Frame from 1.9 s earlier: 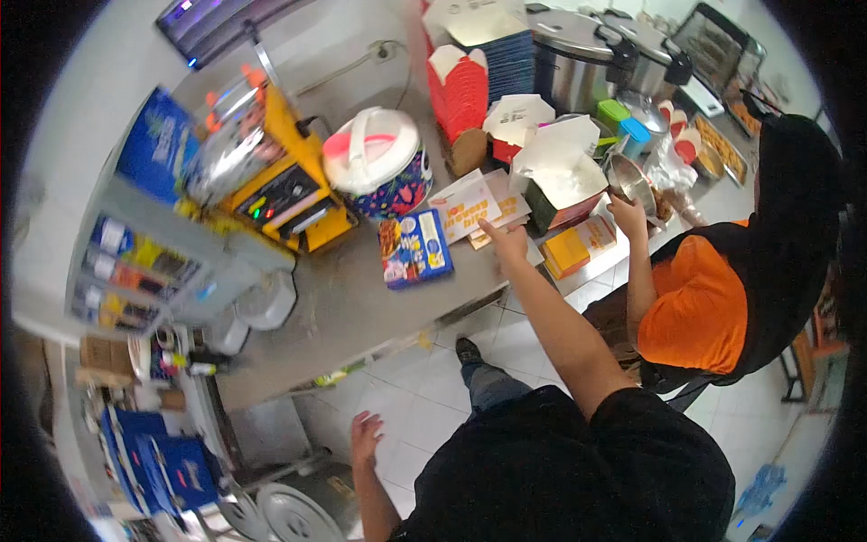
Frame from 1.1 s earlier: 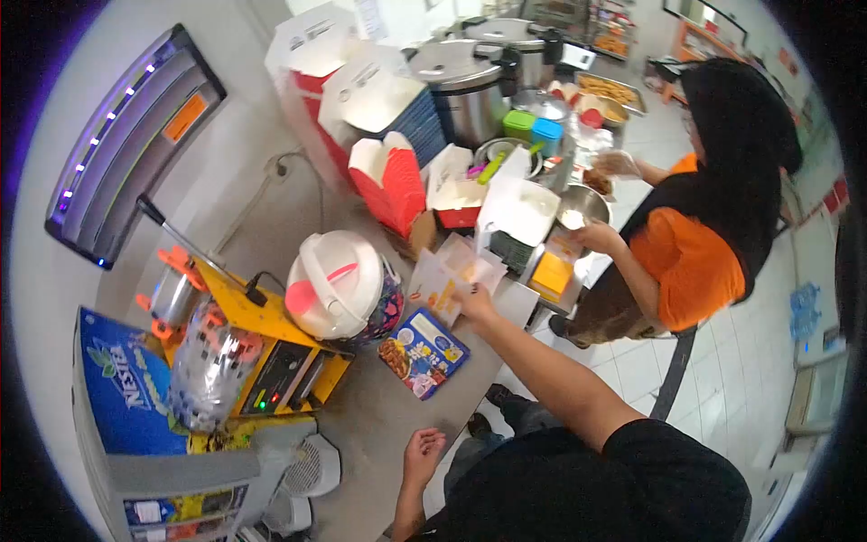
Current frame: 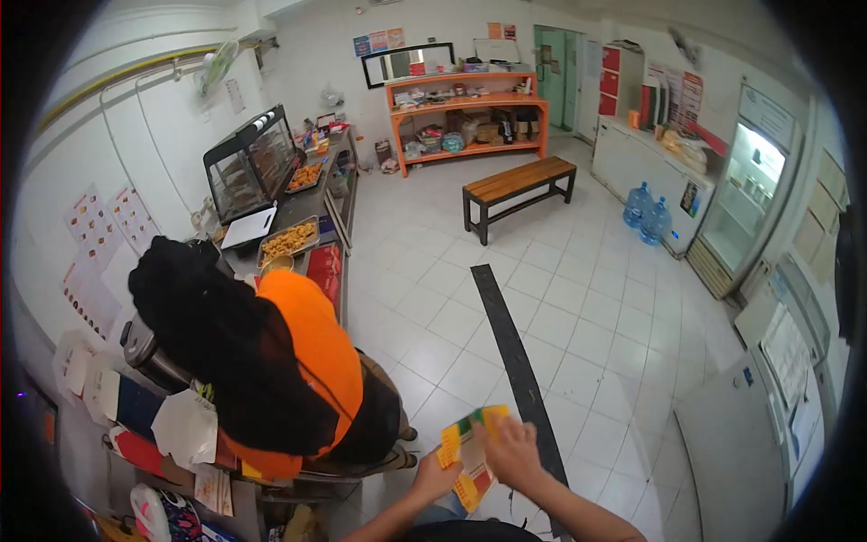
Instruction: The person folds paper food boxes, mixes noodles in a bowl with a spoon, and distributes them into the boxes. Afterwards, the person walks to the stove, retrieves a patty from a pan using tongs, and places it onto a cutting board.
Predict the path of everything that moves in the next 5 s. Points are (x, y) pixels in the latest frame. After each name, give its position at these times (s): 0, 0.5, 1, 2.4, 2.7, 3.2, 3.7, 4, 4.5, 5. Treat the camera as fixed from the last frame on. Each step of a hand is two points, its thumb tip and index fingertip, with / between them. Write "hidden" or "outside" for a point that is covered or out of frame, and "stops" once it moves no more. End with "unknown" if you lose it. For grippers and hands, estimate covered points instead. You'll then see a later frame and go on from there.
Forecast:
yellow paper food box: (473, 458) (515, 327) (470, 217) (287, 196) stops
yellow paper food box: (478, 436) (483, 249) (402, 196) (290, 194) (286, 180) (280, 173) (278, 183) (283, 182) (293, 194) (288, 188)
left hand: (458, 462)/(457, 455) (491, 270)/(493, 266) (408, 205)/(404, 201) (286, 199)/(279, 203) (279, 190)/(277, 194) (282, 186)/(272, 184) (285, 192)/(280, 207) (291, 194)/(279, 193) (299, 202)/(287, 201) (305, 188)/(301, 191)
right hand: (491, 453)/(483, 425) (536, 304)/(537, 305) (477, 203)/(477, 202) (293, 181)/(289, 184) (288, 179)/(281, 188) (284, 175)/(276, 175) (283, 175)/(276, 176) (288, 178)/(288, 181) (300, 177)/(297, 181) (288, 136)/(290, 132)

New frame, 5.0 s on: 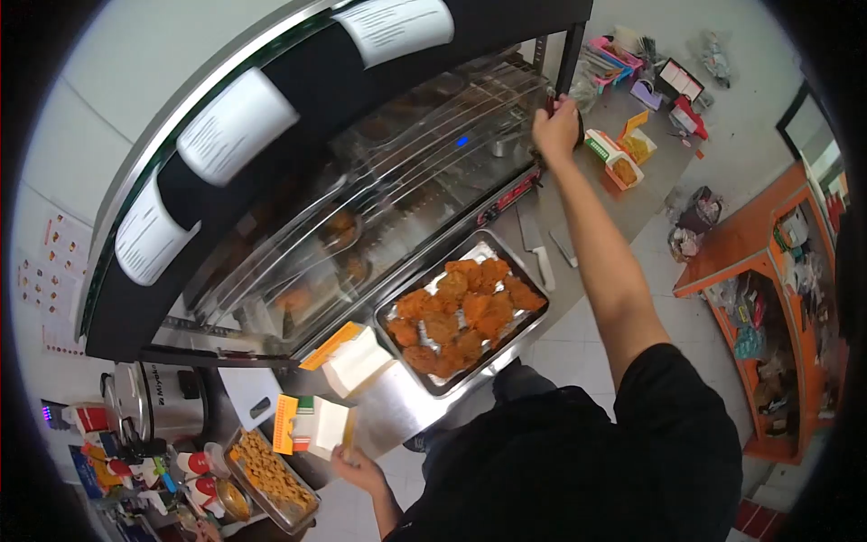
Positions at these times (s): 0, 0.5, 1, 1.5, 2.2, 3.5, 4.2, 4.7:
yellow paper food box: (349, 359) (349, 359) (349, 359) (349, 359) (349, 359) (349, 359) (364, 346) (418, 332)
yellow paper food box: (312, 425) (318, 425) (318, 425) (318, 425) (318, 425) (332, 445) (293, 424) (299, 424)
metal tray of fried chicken: (462, 313) (468, 309) (504, 296) (527, 218) (450, 154) hidden hidden hidden
sliding glass door of the food warmer: (440, 169) (321, 247) stops
left hand: (354, 449)/(341, 447) (435, 392)/(422, 395) (459, 378)/(449, 376) (454, 256)/(433, 247) (471, 216)/(438, 186) (318, 472)/(314, 460) (285, 456)/(279, 451) (353, 418)/(353, 407)
right hand: (541, 110)/(562, 97) (510, 245)/(515, 229) (565, 272)/(562, 274) (586, 253)/(584, 248) (503, 256)/(497, 251) (340, 425)/(337, 419) (365, 354)/(363, 345) (438, 349)/(425, 346)

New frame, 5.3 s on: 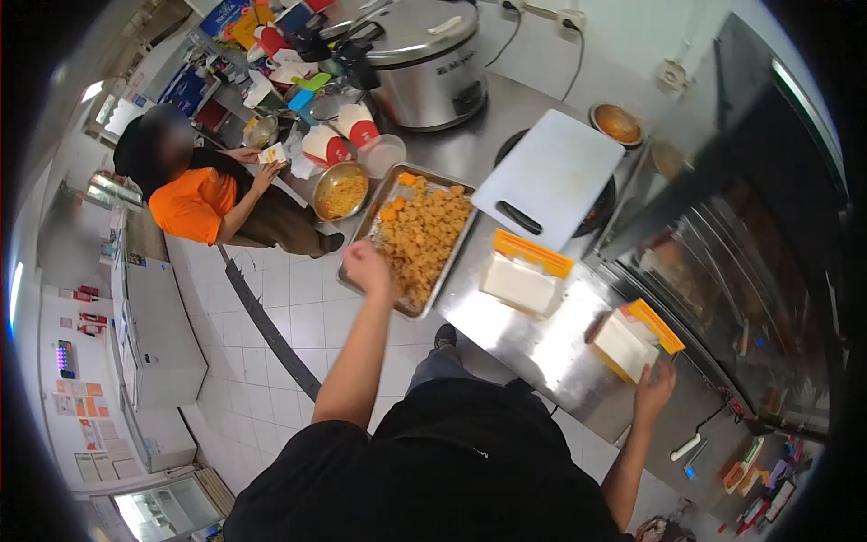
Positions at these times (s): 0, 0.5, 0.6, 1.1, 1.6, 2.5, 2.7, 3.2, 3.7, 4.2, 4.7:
yellow paper food box: (633, 340) (652, 354) stops
yellow paper food box: (524, 275) (524, 275) (524, 275) (556, 300) (611, 311) stops
metal bowl of noodles: (340, 191) (338, 191) (330, 190) (359, 220) (525, 321) (532, 307) stops
metal spoon: hidden hidden hidden (314, 232) (314, 232) (545, 323) (566, 312) (557, 320) (557, 317) (537, 336) (553, 319)
left hand: (363, 244)/(364, 246) (350, 203)/(350, 200) (337, 207)/(335, 205) (335, 247)/(330, 246) (489, 323)/(488, 320) (498, 312)/(498, 305) (498, 307)/(499, 303) (498, 309)/(497, 304) stops
right hand: (653, 369)/(665, 360) (566, 339)/(572, 337) (553, 334)/(557, 332) (586, 325)/(587, 334) (536, 323)/(546, 302) (563, 319)/(547, 323) (568, 314)/(568, 313) (564, 324)/(559, 325) (565, 317)/(556, 320) (552, 334)/(540, 339) (561, 318)/(555, 324)

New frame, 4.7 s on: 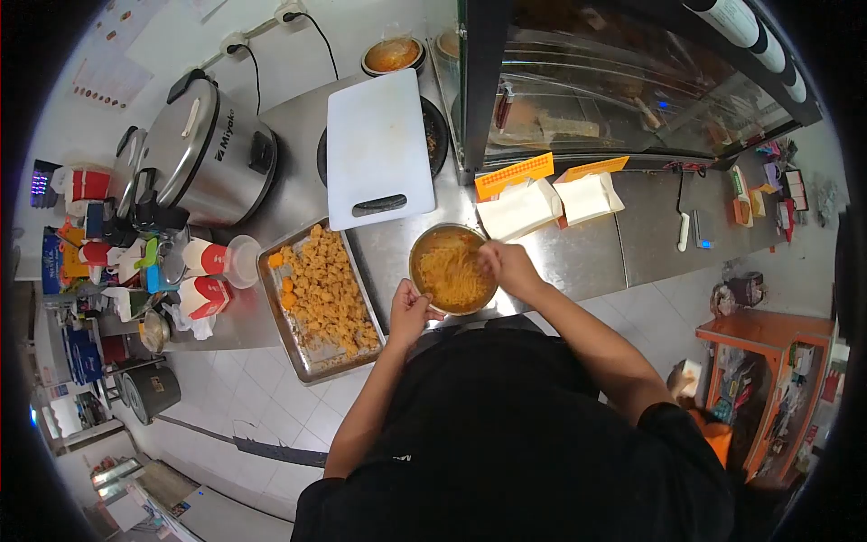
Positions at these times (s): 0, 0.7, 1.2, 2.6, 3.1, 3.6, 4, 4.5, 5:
metal bowl of noodles: (454, 268) (451, 265) (455, 266) (454, 269) (453, 273) (454, 266) (455, 268) (453, 269) (473, 267)
metal spoon: (478, 256) (479, 280) (483, 253) (482, 256) (478, 242) (469, 277) (486, 255) (486, 274) (507, 253)
right hand: (483, 249)/(484, 257) (493, 264)/(488, 280) (484, 251)/(482, 260) (487, 261)/(486, 268) (485, 242)/(483, 242) (480, 274)/(480, 279) (488, 252)/(488, 258) (494, 257)/(488, 271) (525, 240)/(512, 249)

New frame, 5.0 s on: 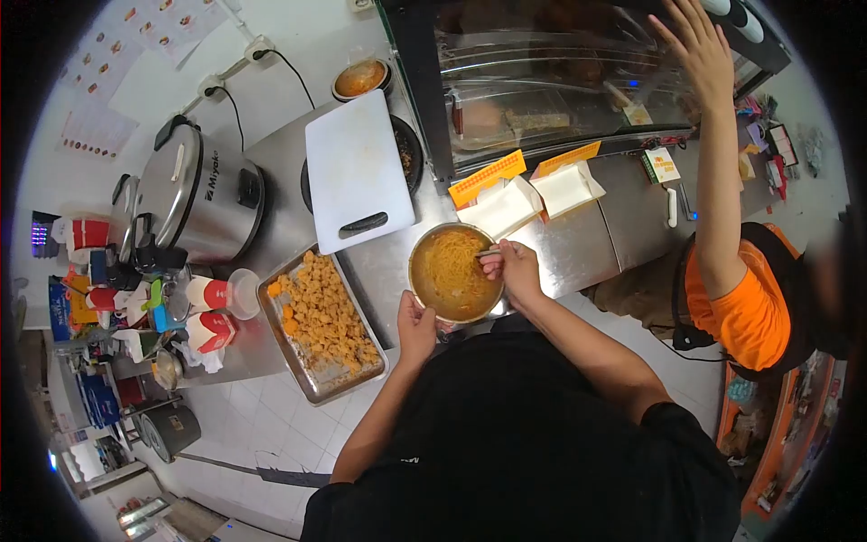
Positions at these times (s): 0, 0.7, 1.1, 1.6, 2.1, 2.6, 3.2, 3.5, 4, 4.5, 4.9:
metal bowl of noodles: (457, 272) (449, 244) (456, 244) (457, 249) (453, 257) (451, 266) (458, 259) (465, 245) (474, 232) (492, 226) (486, 227)
metal spoon: (486, 253) (506, 219) (514, 204) (522, 200) (470, 262) (479, 249) (503, 222) (530, 188) (511, 193) (525, 214) (531, 194)
left hand: (432, 306)/(424, 304) (418, 277)/(412, 274) (424, 272)/(415, 271) (428, 276)/(419, 276) (424, 286)/(416, 284) (423, 297)/(413, 292) (427, 288)/(418, 284) (439, 276)/(431, 277) (459, 264)/(452, 266) (476, 252)/(469, 255) (471, 255)/(464, 258)
right hand: (503, 239)/(493, 249) (530, 198)/(519, 215) (543, 177)/(526, 196) (551, 171)/(537, 190) (486, 259)/(486, 256) (495, 230)/(488, 243) (525, 199)/(511, 215) (553, 165)/(539, 180) (525, 195)/(518, 193) (542, 212)/(534, 210) (551, 201)/(549, 201)

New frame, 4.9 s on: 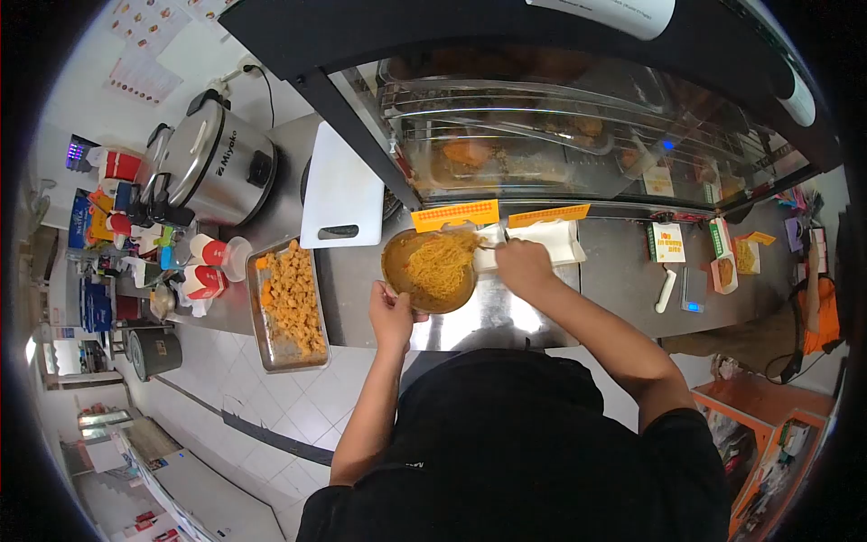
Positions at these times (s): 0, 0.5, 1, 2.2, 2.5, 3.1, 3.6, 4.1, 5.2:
yellow paper food box: (462, 228) (462, 228) (462, 228) (462, 228) (462, 228) (462, 228) (462, 228) (462, 228) (453, 246)
metal bowl of noodles: (428, 270) (429, 273) (430, 276) (432, 280) (432, 283) (436, 284) (437, 282) (434, 278) (395, 301)
metal spoon: (488, 247) (484, 262) (489, 253) (484, 261) (489, 251) (492, 248) (495, 248) (498, 255) (472, 263)
left hand: (406, 292)/(396, 294) (404, 295)/(396, 293) (403, 296)/(395, 295) (402, 302)/(393, 300) (402, 301)/(394, 298) (403, 299)/(396, 296) (403, 296)/(397, 292) (399, 295)/(391, 291) (369, 332)/(362, 333)
right hand: (506, 259)/(506, 258) (506, 271)/(503, 265) (510, 265)/(508, 261) (508, 269)/(504, 264) (513, 262)/(508, 257) (515, 258)/(509, 251) (518, 257)/(512, 250) (522, 265)/(519, 261) (486, 271)/(485, 274)

